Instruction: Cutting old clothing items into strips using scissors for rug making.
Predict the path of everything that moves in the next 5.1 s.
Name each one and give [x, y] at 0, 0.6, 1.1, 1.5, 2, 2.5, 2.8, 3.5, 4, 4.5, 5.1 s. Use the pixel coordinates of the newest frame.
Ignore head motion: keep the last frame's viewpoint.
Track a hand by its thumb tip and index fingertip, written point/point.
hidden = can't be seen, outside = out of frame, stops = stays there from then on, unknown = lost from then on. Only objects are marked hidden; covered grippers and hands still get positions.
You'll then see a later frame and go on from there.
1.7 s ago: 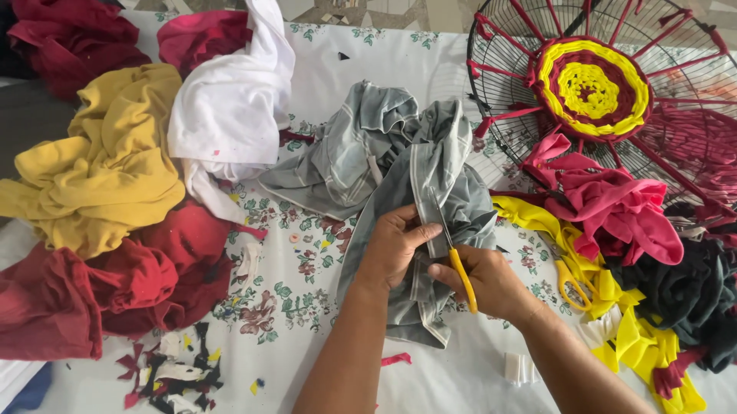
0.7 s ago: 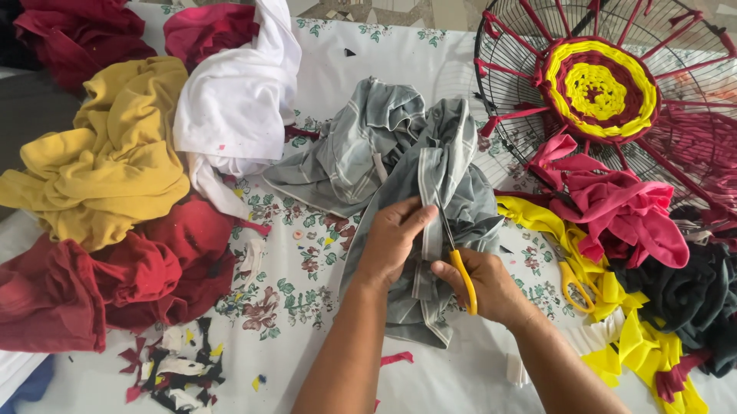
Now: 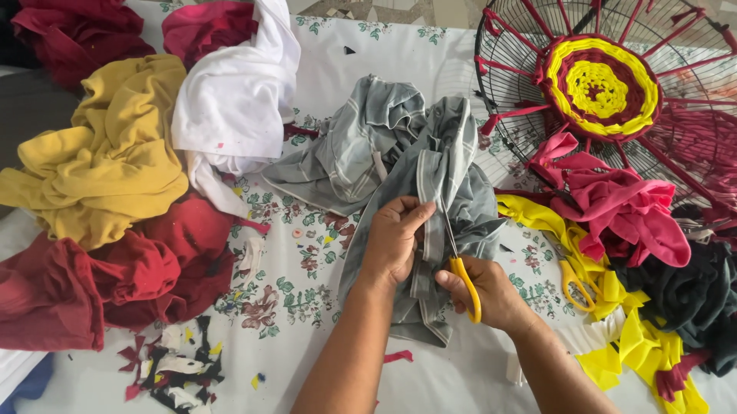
gray plaid garment: [412, 187] [414, 188] [412, 189] [413, 189] [417, 193] [377, 220] [483, 121] [486, 154] [482, 166] [508, 157] [504, 159]
yellow-handled scissors: [456, 262] [455, 258] [454, 251] [452, 250] [557, 208] [376, 158] [604, 96] [462, 216] [566, 157] [446, 290] [442, 283]
left hand: [433, 203]/[426, 206] [436, 210]/[427, 206] [439, 213]/[431, 194] [438, 220]/[432, 199] [407, 218]/[414, 222] [464, 355]/[468, 354] [404, 247]/[411, 257] [419, 195]/[414, 197] [412, 228]/[433, 215] [409, 168]/[425, 171] [422, 219]/[428, 193]
right hand: [441, 277]/[449, 292] [443, 272]/[448, 287] [437, 265]/[446, 282] [437, 268]/[447, 282] [539, 213]/[519, 196] [387, 167]/[388, 147] [570, 76]/[588, 60] [470, 236]/[471, 204] [557, 169]/[577, 144] [441, 330]/[428, 300] [427, 315]/[418, 286]

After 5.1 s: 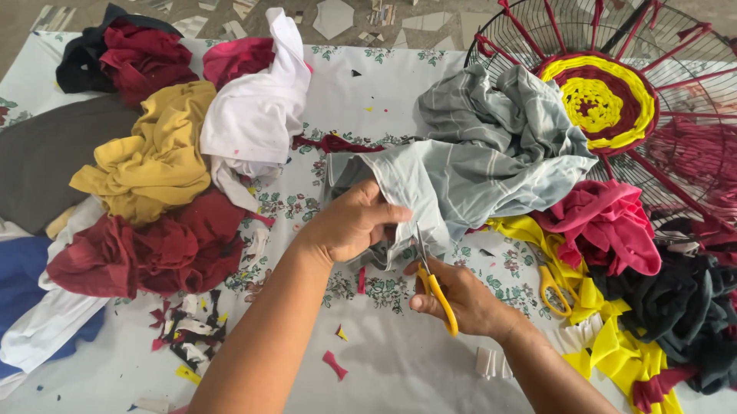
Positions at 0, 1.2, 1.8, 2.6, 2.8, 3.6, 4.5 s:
gray plaid garment: [478, 163] [471, 159] [467, 158] stops
left hand: [402, 216]/[411, 194] [392, 224]/[406, 194] [389, 233]/[410, 187] [393, 247]/[408, 224] [391, 250]/[412, 209] [388, 239]/[403, 220] [387, 231]/[386, 198]
right hand: [410, 303]/[408, 279] [403, 300]/[413, 294] [402, 300]/[415, 296] [402, 296]/[418, 294] [400, 299]/[415, 293] [400, 297]/[413, 296] [401, 295]/[407, 292]

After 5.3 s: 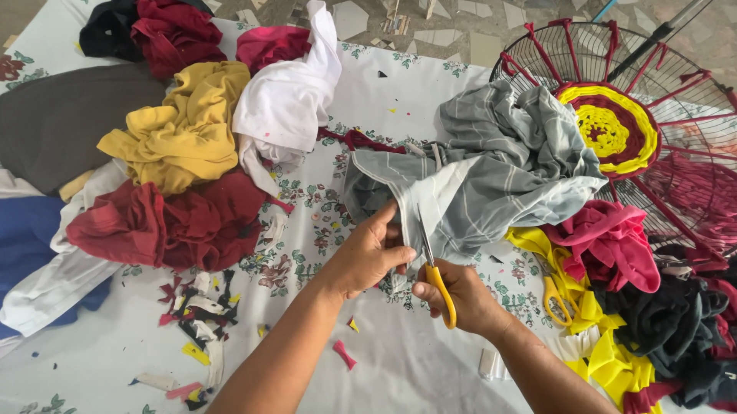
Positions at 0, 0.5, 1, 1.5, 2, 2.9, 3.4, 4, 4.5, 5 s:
left hand: [417, 255]/[407, 192] [413, 235]/[409, 203] [418, 250]/[414, 226] [415, 254]/[414, 226] [408, 248]/[407, 226] [413, 245]/[411, 206] [410, 249]/[407, 201] [414, 253]/[413, 203] [417, 257]/[418, 205] [407, 243]/[412, 221]

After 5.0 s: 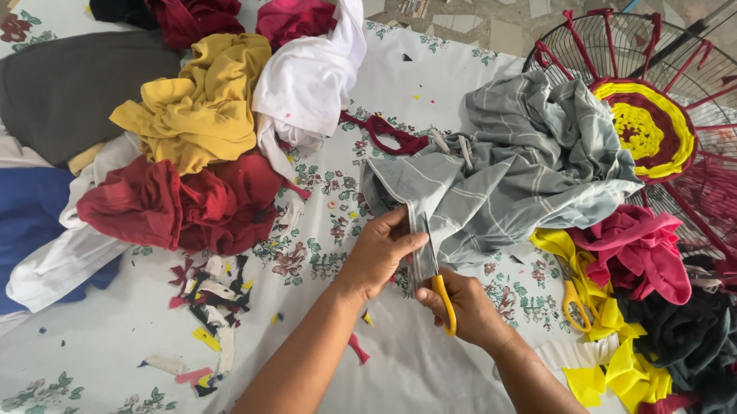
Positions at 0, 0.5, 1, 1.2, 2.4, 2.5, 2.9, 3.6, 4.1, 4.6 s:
left hand: [423, 240]/[429, 217] [425, 249]/[431, 200] [425, 248]/[428, 197] [425, 249]/[429, 197] [428, 257]/[436, 206] [426, 239]/[432, 225] [427, 253]/[435, 219] [431, 263]/[440, 218] [432, 251]/[437, 230] [435, 253]/[438, 216]
right hand: [418, 296]/[426, 300] [420, 292]/[422, 295] [417, 293]/[422, 295] [417, 295]/[425, 299] [424, 287]/[432, 294] [426, 294]/[432, 300] [424, 298]/[435, 303] [428, 289]/[443, 299] [425, 300]/[433, 303] [426, 291]/[436, 299]

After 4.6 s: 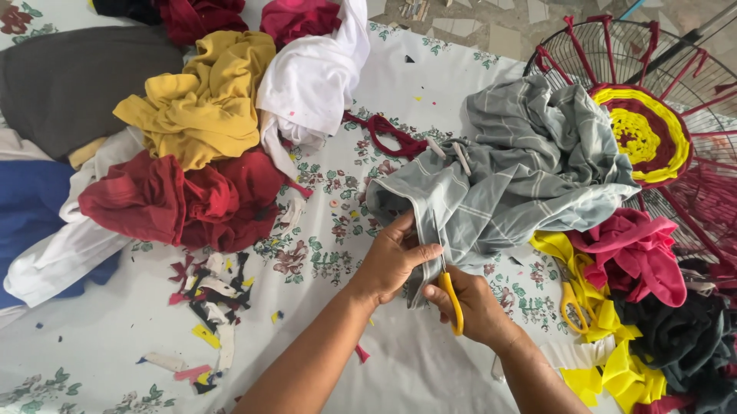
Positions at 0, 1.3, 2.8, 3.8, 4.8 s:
yellow-handled scissors: [444, 276] [431, 265] stops
left hand: [435, 253]/[438, 217] [423, 259]/[423, 207] [412, 247]/[418, 227] [408, 241]/[411, 222] [400, 234]/[404, 218]
right hand: [425, 291]/[435, 299] [412, 282]/[415, 280] [413, 284]/[421, 286] stops

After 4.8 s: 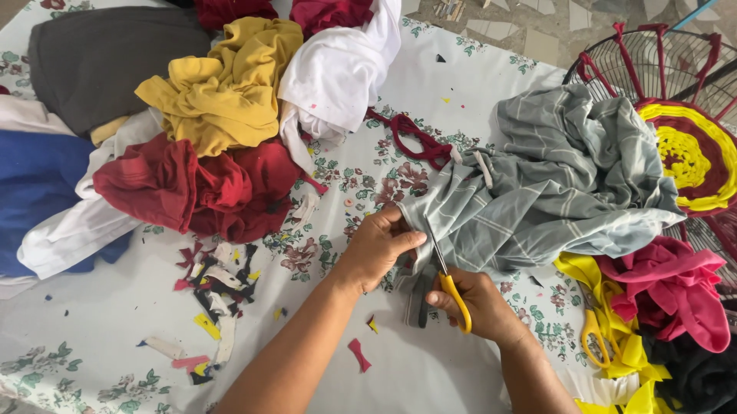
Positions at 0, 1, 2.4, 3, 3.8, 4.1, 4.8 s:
gray plaid garment: [553, 190] [552, 189] [555, 190] [553, 192] [569, 210] [568, 202] [563, 206]
yellow-handled scissors: [446, 277] [446, 277] [446, 277] [449, 273] [478, 262] [502, 249] [522, 285]
left hand: [419, 241]/[425, 225] [426, 262]/[438, 230] [427, 261]/[433, 231] [424, 269]/[434, 242] [439, 262]/[442, 245] [457, 286]/[462, 264] [466, 293]/[477, 270]
right hand: [428, 299]/[440, 302] [429, 298]/[436, 299] [427, 299]/[440, 300] [429, 293]/[439, 295] [444, 277]/[449, 249] [465, 264]/[470, 234] [475, 288]/[495, 267]

